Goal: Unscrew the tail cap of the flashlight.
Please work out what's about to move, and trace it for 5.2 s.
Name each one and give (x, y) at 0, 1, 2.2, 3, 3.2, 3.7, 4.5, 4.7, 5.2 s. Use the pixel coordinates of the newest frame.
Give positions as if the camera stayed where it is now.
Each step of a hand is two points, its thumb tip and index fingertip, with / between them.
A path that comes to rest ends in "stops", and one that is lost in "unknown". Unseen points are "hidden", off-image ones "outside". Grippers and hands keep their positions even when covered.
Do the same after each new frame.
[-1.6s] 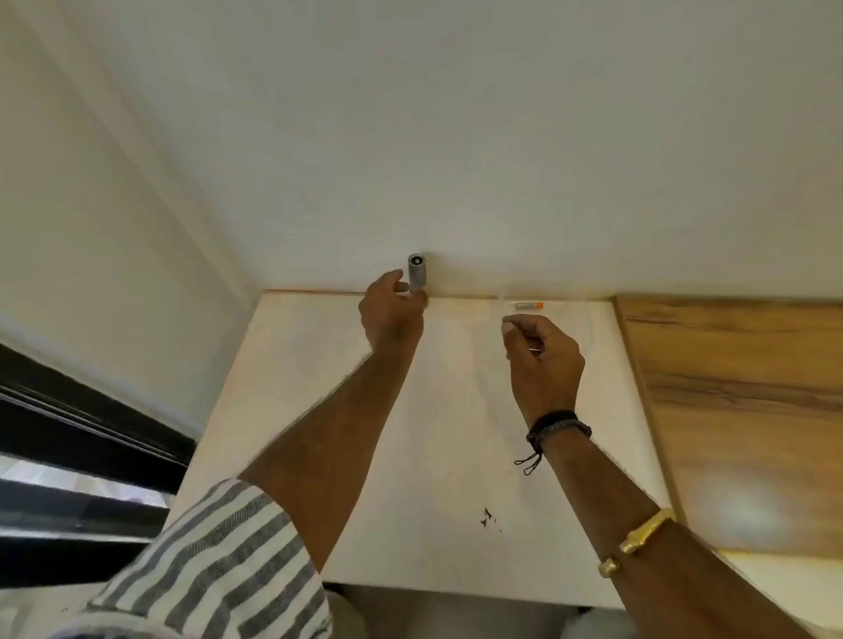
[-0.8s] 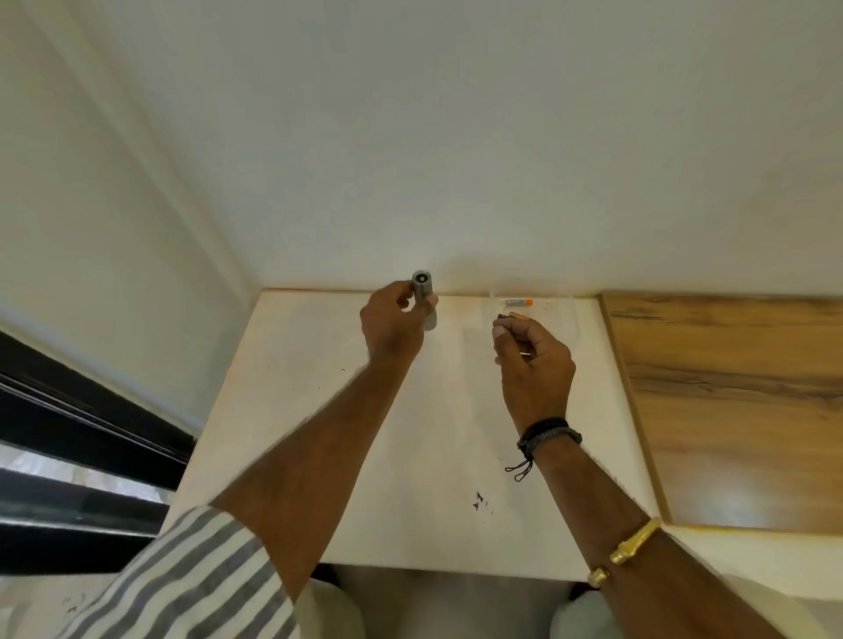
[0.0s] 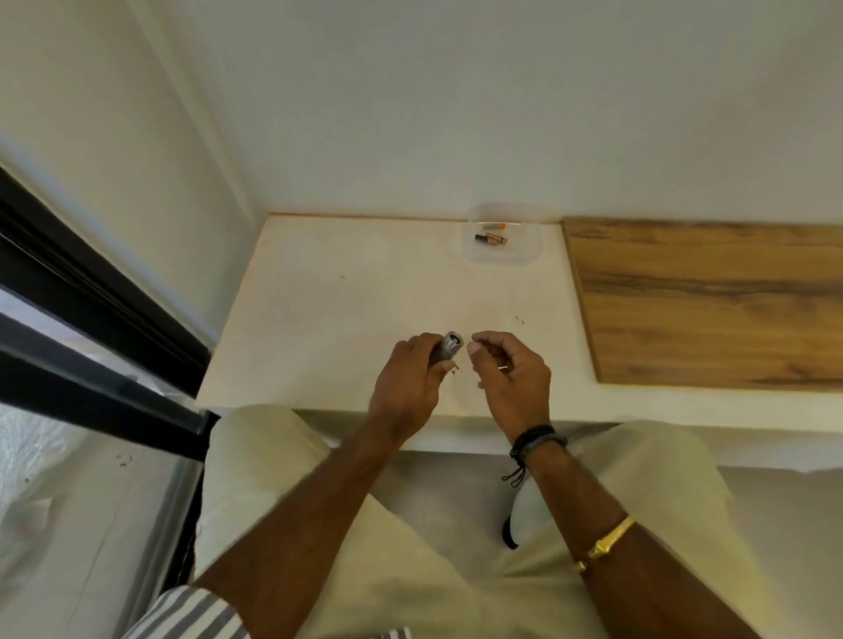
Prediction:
silver flashlight body: (441, 352) (450, 369) (451, 372) (451, 373) (450, 375) (451, 375) (450, 372) (450, 372) (445, 362)
flashlight tail cap: (453, 340) (469, 365) (470, 370) (470, 370) (469, 374) (467, 374) (468, 371) (469, 371) (495, 346)
left hand: (447, 357)/(444, 344) (451, 374)/(450, 357) (449, 377)/(451, 360) (449, 379)/(450, 361) (450, 380)/(452, 363) (449, 380)/(451, 362) (448, 378)/(451, 362) (447, 377)/(450, 359) (440, 368)/(443, 354)
right hand: (476, 344)/(474, 339) (472, 352)/(475, 362) (471, 366)/(470, 357) (464, 375)/(465, 352) (470, 363)/(470, 362) (470, 363)/(471, 361) (470, 375)/(469, 361) (475, 381)/(467, 357) (496, 350)/(494, 331)

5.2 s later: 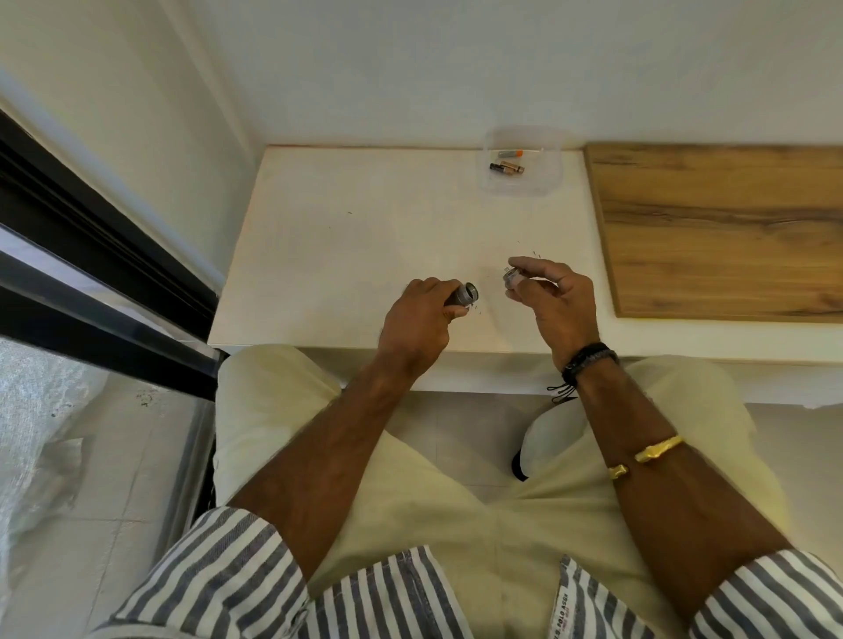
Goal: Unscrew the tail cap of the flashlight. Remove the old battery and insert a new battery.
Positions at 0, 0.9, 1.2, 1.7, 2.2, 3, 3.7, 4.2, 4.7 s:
silver flashlight body: (460, 296) (464, 292) (471, 302) (480, 298) (433, 268) (422, 271) stops
flashlight tail cap: (512, 278) (528, 284) stops
black battery holder: hidden hidden hidden (492, 312) (506, 293) (496, 290) (482, 301) (470, 313) (473, 314)
copper battery: hidden hidden hidden hidden (508, 292) (497, 288) (484, 302) hidden hidden
left hand: (455, 303)/(458, 288) (454, 299)/(460, 285) (453, 307)/(474, 291) (462, 289)/(478, 281) (432, 276)/(435, 262) (425, 278)/(421, 254) (465, 304)/(465, 283) (475, 322)/(474, 302) (479, 323)/(479, 302)
right hand: (514, 282)/(512, 263) (524, 283)/(535, 284) (502, 288)/(493, 288) (495, 303)/(483, 302) (514, 293)/(509, 291) (505, 299)/(498, 289) (494, 308)/(485, 296) (486, 312)/(485, 308) (489, 312)/(485, 306)

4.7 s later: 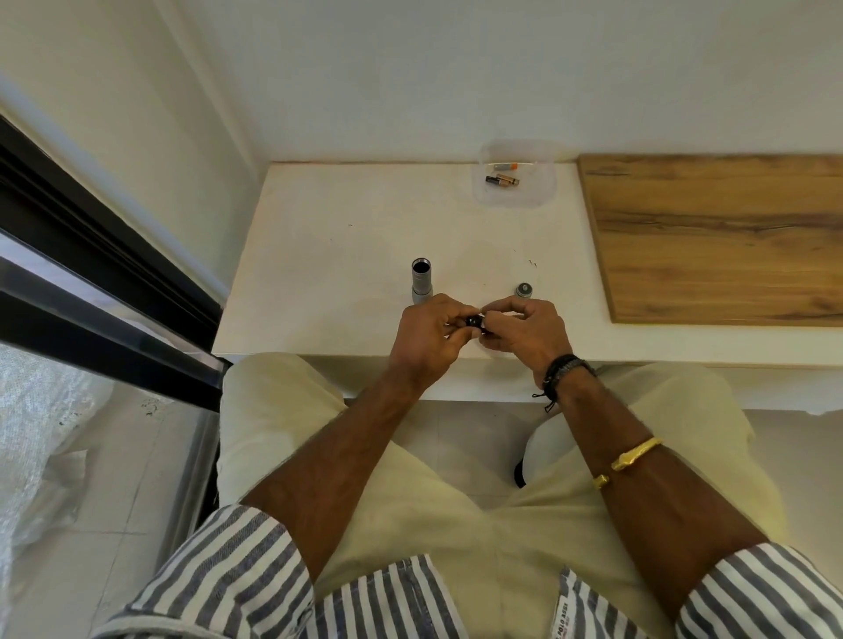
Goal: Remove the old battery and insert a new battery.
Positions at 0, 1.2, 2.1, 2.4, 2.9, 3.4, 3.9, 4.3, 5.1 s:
copper battery: hidden hidden (476, 316) (474, 316) (473, 326) (473, 331) (476, 326) (482, 328) (515, 298)
left hand: (476, 329)/(476, 309) (461, 319)/(470, 307) (466, 315)/(479, 301) (465, 310)/(474, 300) (464, 317)/(470, 309) (467, 323)/(469, 318) (469, 321)/(473, 313) (474, 324)/(474, 305) (480, 318)/(475, 300)
right hand: (486, 319)/(482, 313) (546, 298)/(555, 286) (523, 285)/(520, 275) (480, 326)/(476, 302) (476, 335)/(474, 309) (472, 338)/(463, 314) (491, 315)/(480, 306) (482, 315)/(481, 308) (490, 315)/(487, 305)

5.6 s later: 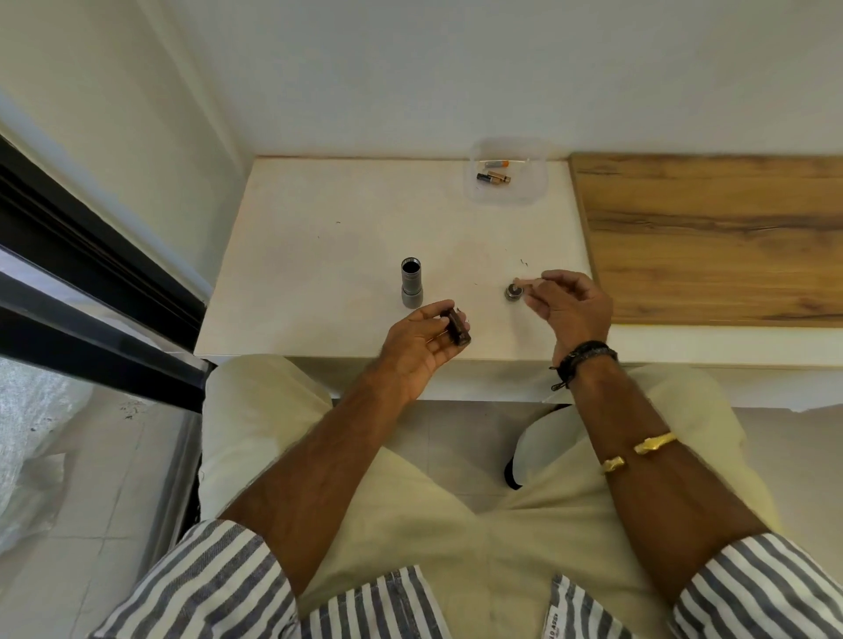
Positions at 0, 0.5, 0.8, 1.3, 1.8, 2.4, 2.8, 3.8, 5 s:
black battery holder: (456, 327) (461, 322) (458, 319) (454, 325) (454, 332) (453, 317) (466, 309) (474, 293) (465, 290)
copper battery: hidden (463, 321) (460, 318) (459, 326) (464, 317) (469, 306) (545, 280) (537, 282) (537, 282)
copper battery: (499, 177) (499, 177) (499, 177) (499, 177) (499, 177) (499, 177) (499, 177) (499, 177) (496, 249)
left hand: (447, 325)/(454, 308) (455, 320)/(467, 305) (451, 315)/(463, 303) (452, 315)/(455, 310) (454, 317)/(459, 312) (449, 311)/(452, 304) (458, 308)/(465, 299) (463, 291)/(471, 281) (456, 287)/(461, 273)
right hand: (531, 290)/(541, 280) (535, 289)/(540, 288) (530, 283)/(535, 279) (468, 335)/(457, 316) (468, 340)/(454, 322) (481, 316)/(479, 309) (550, 282)/(552, 277) (510, 179)/(504, 173) (511, 257)/(506, 245)

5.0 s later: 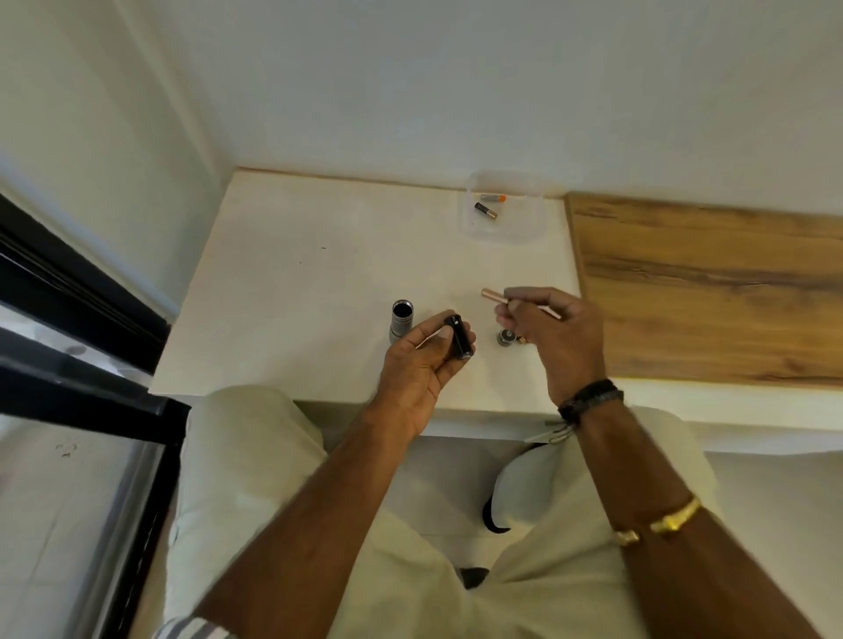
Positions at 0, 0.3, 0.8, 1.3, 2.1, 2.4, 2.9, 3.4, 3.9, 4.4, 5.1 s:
black battery holder: (460, 336) (448, 352) (457, 360) (460, 366) (457, 356) (452, 342) (462, 337) (472, 331) (463, 357) (452, 360) (460, 373)
copper battery: (495, 296) (478, 350) (467, 360) (468, 364) hidden hidden hidden hidden hidden hidden hidden
black and copper battery: (486, 211) (486, 211) (486, 211) (486, 211) (486, 211) (486, 211) (486, 202) (515, 195) (503, 326) (476, 357) (466, 374)
left hand: (450, 333)/(456, 317) (439, 348)/(445, 332) (450, 355)/(454, 341) (454, 362)/(460, 347) (458, 350)/(458, 339) (450, 335)/(452, 331) (454, 332)/(460, 326) (463, 329)/(471, 321) (457, 352)/(462, 344) (447, 357)/(450, 347) (457, 371)/(457, 356)
right hand: (511, 306)/(507, 294) (490, 365)/(491, 347) (485, 373)/(481, 365) (478, 377)/(475, 366) (511, 291)/(508, 287) (509, 229)/(507, 229) (498, 205)/(495, 203) (522, 203)/(514, 181) (504, 338)/(507, 312) (488, 364)/(484, 339) (470, 366)/(470, 356)

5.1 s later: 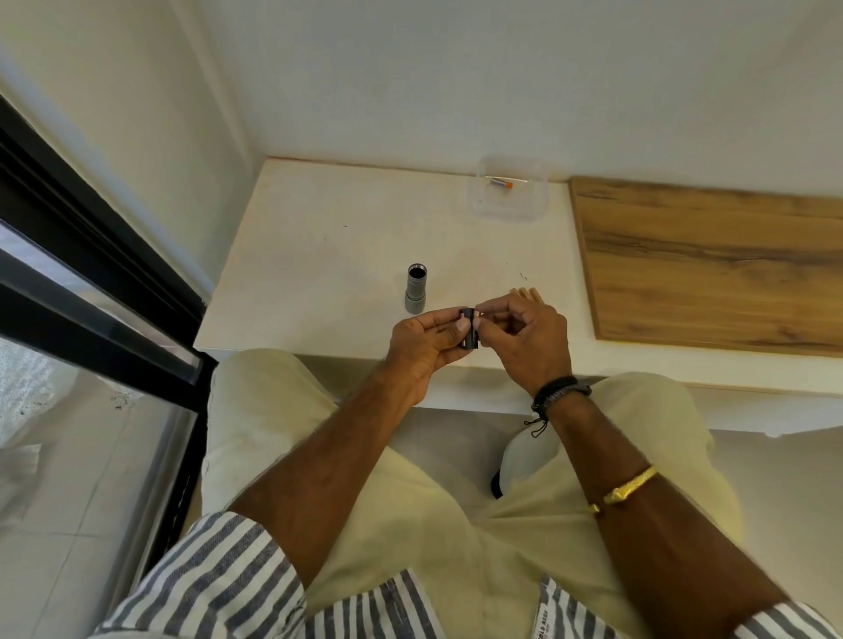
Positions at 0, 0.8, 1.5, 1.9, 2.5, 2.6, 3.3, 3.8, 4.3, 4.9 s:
black battery holder: (469, 328) (474, 307) (468, 296) (469, 301) (479, 309) (482, 314) (474, 320) (473, 331) (469, 321) (481, 316)
black and copper battery: (474, 327) (476, 304) hidden hidden hidden hidden hidden hidden hidden hidden
silver and orange battery: (502, 183) (502, 183) (502, 183) (499, 183) (525, 190) (539, 206) (495, 317) (478, 332) (473, 321) (483, 315)
left hand: (466, 325)/(467, 314) (469, 302)/(477, 299) (465, 288)/(472, 287) (462, 293)/(472, 295) (472, 303)/(481, 304) (478, 308)/(486, 307) (470, 314)/(475, 311) (469, 325)/(473, 319) (463, 313)/(472, 309) (416, 288)/(420, 295)
right hand: (478, 318)/(478, 310) (508, 293)/(500, 282) (514, 183)/(509, 176) (512, 183)/(509, 182) (537, 196)/(532, 189) (554, 210)/(548, 199) (507, 310)/(499, 297) (486, 323)/(483, 315) (480, 323)/(477, 300) (481, 317)/(490, 299)

